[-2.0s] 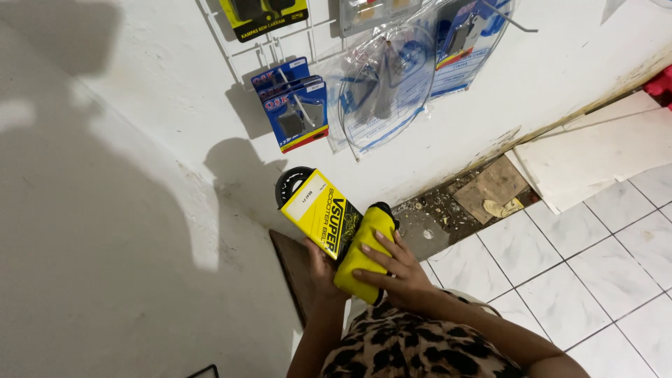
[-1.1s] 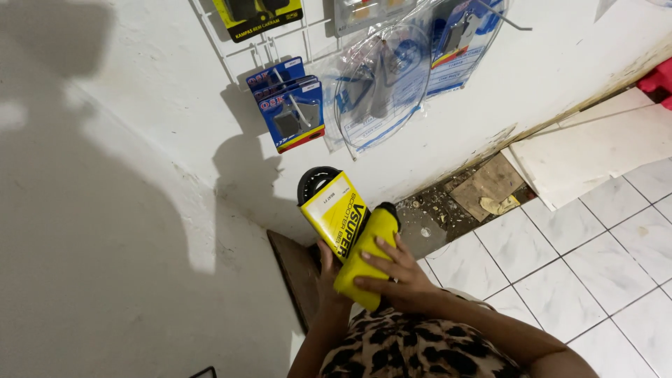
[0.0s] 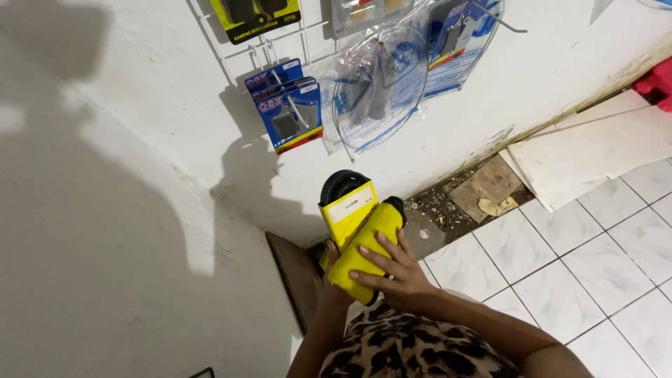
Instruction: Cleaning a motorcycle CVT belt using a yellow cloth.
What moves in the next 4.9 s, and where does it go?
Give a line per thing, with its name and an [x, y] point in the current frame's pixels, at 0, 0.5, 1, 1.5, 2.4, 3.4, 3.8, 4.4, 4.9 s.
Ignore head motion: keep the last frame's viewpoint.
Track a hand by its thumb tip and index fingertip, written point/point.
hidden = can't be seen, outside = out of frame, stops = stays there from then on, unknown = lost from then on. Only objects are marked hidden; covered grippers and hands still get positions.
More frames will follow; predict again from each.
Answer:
yellow cloth with black trim: [365, 250] [373, 236] [386, 208] [380, 213] [369, 239] [392, 214] [395, 209] [388, 221] [378, 235]
CVT belt in yellow sleeve: [354, 224] [364, 226] [370, 231] [370, 234] [364, 231] [378, 233] [375, 231] [369, 235] [356, 224]
left hand: [345, 254]/[359, 237] [364, 262]/[361, 238] [358, 257]/[366, 246] [350, 254]/[361, 242] [360, 257]/[370, 247] [360, 252]/[372, 240] [347, 248]/[366, 243] [339, 248]/[357, 244] [345, 251]/[346, 235]
right hand: [371, 281]/[347, 271] [374, 266]/[350, 255] [385, 238]/[360, 225] [379, 246]/[355, 231] [371, 268]/[347, 256] [384, 242]/[368, 229] [390, 238]/[372, 223] [388, 249]/[369, 234] [384, 268]/[360, 250]

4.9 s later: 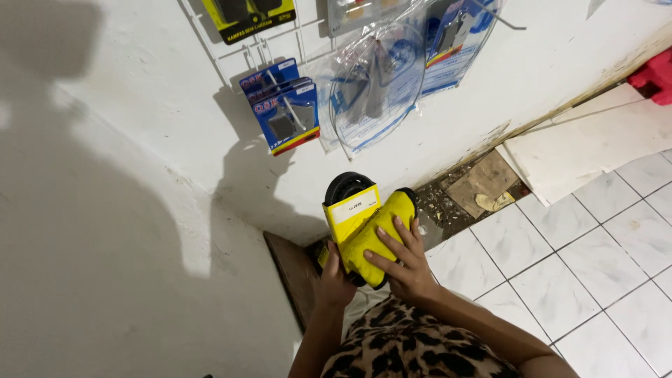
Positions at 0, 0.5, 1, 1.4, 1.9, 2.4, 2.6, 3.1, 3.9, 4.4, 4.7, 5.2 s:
yellow cloth with black trim: [380, 237] [371, 236] [366, 227] [371, 224] [370, 221] [365, 220] [362, 218] [357, 222] [366, 230] [368, 226] [368, 229] [368, 215]
CVT belt in yellow sleeve: [357, 226] [350, 225] [347, 220] [353, 218] [352, 214] [350, 214] [346, 211] [340, 216] [345, 211] [362, 211] [361, 216] [362, 217]
left hand: [347, 253]/[347, 236] [334, 249]/[343, 230] [324, 243]/[344, 228] [329, 238]/[346, 223] [322, 239]/[340, 228] [318, 239]/[342, 228] [319, 240]/[338, 225] [321, 245]/[335, 228] [324, 241]/[346, 232] [365, 253]/[357, 234] [338, 247]/[355, 241] [338, 246]/[351, 235]
right hand: [387, 271]/[362, 253] [378, 256]/[372, 244] [372, 246]/[362, 230] [378, 245]/[364, 226] [379, 248]/[361, 227] [376, 246]/[355, 228] [377, 249]/[354, 224] [366, 239]/[351, 227] [376, 257]/[354, 246] [378, 259]/[354, 247] [376, 264]/[352, 248] [370, 247]/[350, 231]

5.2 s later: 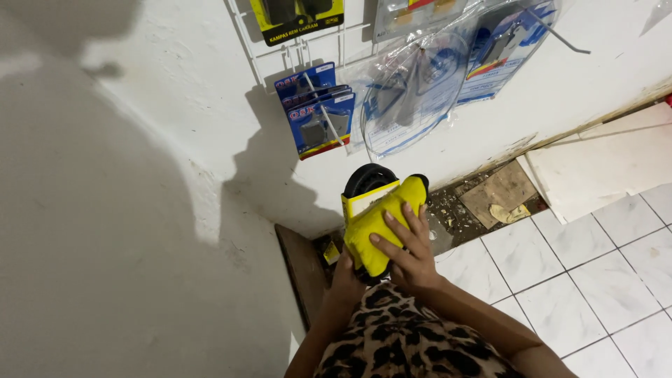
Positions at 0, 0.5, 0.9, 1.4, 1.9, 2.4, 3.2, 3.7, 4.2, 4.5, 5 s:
yellow cloth with black trim: [385, 226] [377, 223] [372, 223] [373, 230] [380, 211] [390, 202] [387, 209] [373, 234] [374, 227] [367, 241] [388, 229]
CVT belt in yellow sleeve: [374, 219] [366, 215] [365, 217] [369, 223] [370, 220] [375, 218] [371, 219] [364, 225] [363, 210] [353, 206] [348, 209]
left hand: [347, 246]/[361, 236] [331, 232]/[352, 229] [341, 242]/[355, 230] [356, 254]/[365, 241] [345, 249]/[360, 241] [349, 245]/[365, 239] [364, 253]/[363, 235] [355, 249]/[362, 236] [348, 246]/[360, 233] [333, 242]/[360, 229] [333, 240]/[354, 220]
right hand: [385, 259]/[366, 240] [374, 251]/[356, 239] [373, 248]/[353, 233] [356, 254]/[355, 242] [359, 240]/[358, 223] [383, 227]/[367, 219] [385, 230]/[366, 222] [359, 258]/[356, 247] [366, 247]/[356, 239] [353, 265]/[353, 253] [370, 252]/[372, 238]

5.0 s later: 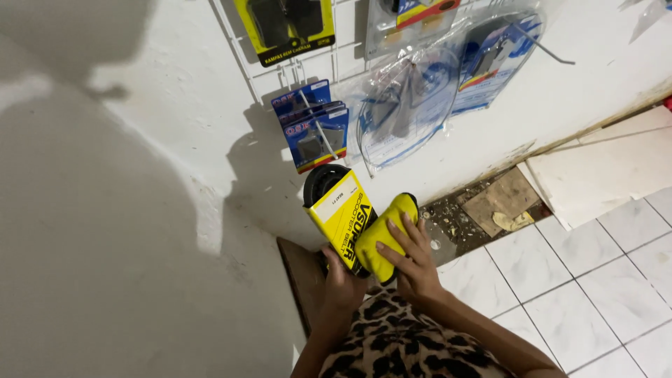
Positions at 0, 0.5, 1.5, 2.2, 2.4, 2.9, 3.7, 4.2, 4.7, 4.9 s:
yellow cloth with black trim: [386, 237] [371, 249] [379, 224] [385, 216] [368, 230] [385, 215] [393, 208] [391, 213] [377, 229] [393, 208]
CVT belt in yellow sleeve: [348, 219] [350, 212] [361, 225] [367, 228] [365, 227] [372, 234] [378, 235] [371, 235] [368, 233] [372, 238]
left hand: [334, 251]/[354, 230] [351, 278]/[336, 249] [370, 264]/[356, 244] [369, 264]/[368, 247] [370, 265]/[368, 244] [362, 264]/[367, 255] [355, 260]/[370, 261] [371, 275]/[366, 260] [371, 272]/[363, 252] [367, 277]/[360, 259]
right hand: [370, 261]/[370, 247] [358, 278]/[359, 266] [375, 248]/[364, 239] [377, 239]/[363, 230] [355, 251]/[348, 247] [382, 237]/[363, 228] [387, 231]/[373, 224] [383, 237]/[372, 229] [359, 249]/[360, 240] [389, 228]/[373, 220]

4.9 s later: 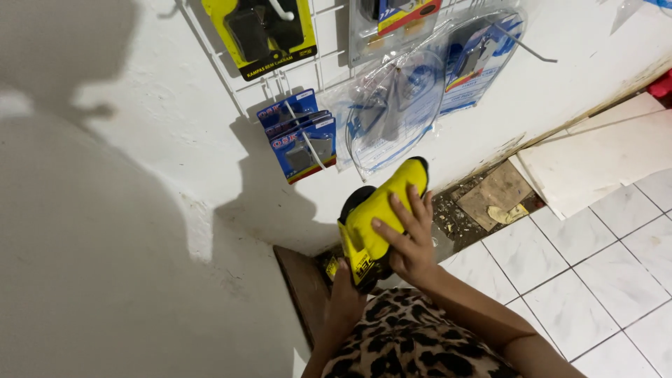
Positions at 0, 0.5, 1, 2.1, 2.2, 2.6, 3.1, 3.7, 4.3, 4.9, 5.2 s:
yellow cloth with black trim: [386, 208] [375, 230] [370, 227] [379, 226] [390, 227] [374, 228] [367, 240] [374, 230] [383, 218] [381, 230] [390, 211]
left hand: [364, 278]/[357, 260] [370, 275]/[363, 252] [368, 275]/[364, 252] [364, 270]/[365, 247] [350, 259]/[363, 242] [348, 265]/[360, 249] [358, 261]/[360, 249] [354, 265]/[356, 250] [354, 267]/[360, 250] [335, 256]/[352, 246] [376, 275]/[351, 247]
right hand: [383, 227]/[367, 221] [373, 256]/[361, 245] [367, 255]/[356, 243] [377, 251]/[363, 243] [386, 254]/[373, 248] [376, 253]/[361, 244] [366, 265]/[347, 259] [374, 266]/[348, 250] [378, 246]/[359, 237] [387, 265]/[358, 247] [388, 244]/[363, 227]

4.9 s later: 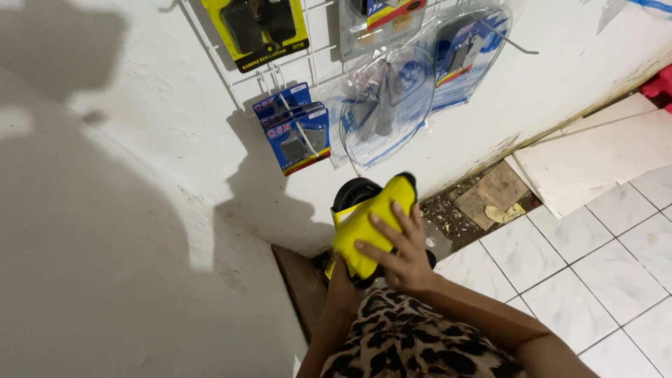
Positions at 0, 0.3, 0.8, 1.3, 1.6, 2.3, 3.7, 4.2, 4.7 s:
yellow cloth with black trim: [374, 225] [383, 206] [374, 224] [361, 250] [364, 241] [373, 238] [393, 237] [409, 192] [410, 186]
CVT belt in yellow sleeve: [362, 232] [361, 233] [354, 229] [354, 228] [340, 224] [335, 229] [330, 228] [332, 234] [354, 221]
left hand: [331, 258]/[348, 249] [372, 276]/[347, 249] [370, 269]/[342, 245] [357, 260]/[340, 245] [327, 251]/[345, 245] [313, 258]/[343, 247] [311, 255]/[333, 243] [333, 247]/[333, 231] [360, 261]/[333, 229]
right hand: [380, 258]/[352, 241] [381, 238]/[357, 222] [376, 251]/[354, 237] [362, 273]/[344, 265] [369, 265]/[347, 255] [370, 265]/[353, 255] [398, 247]/[387, 230] [417, 202]/[415, 181] [397, 198]/[410, 178]

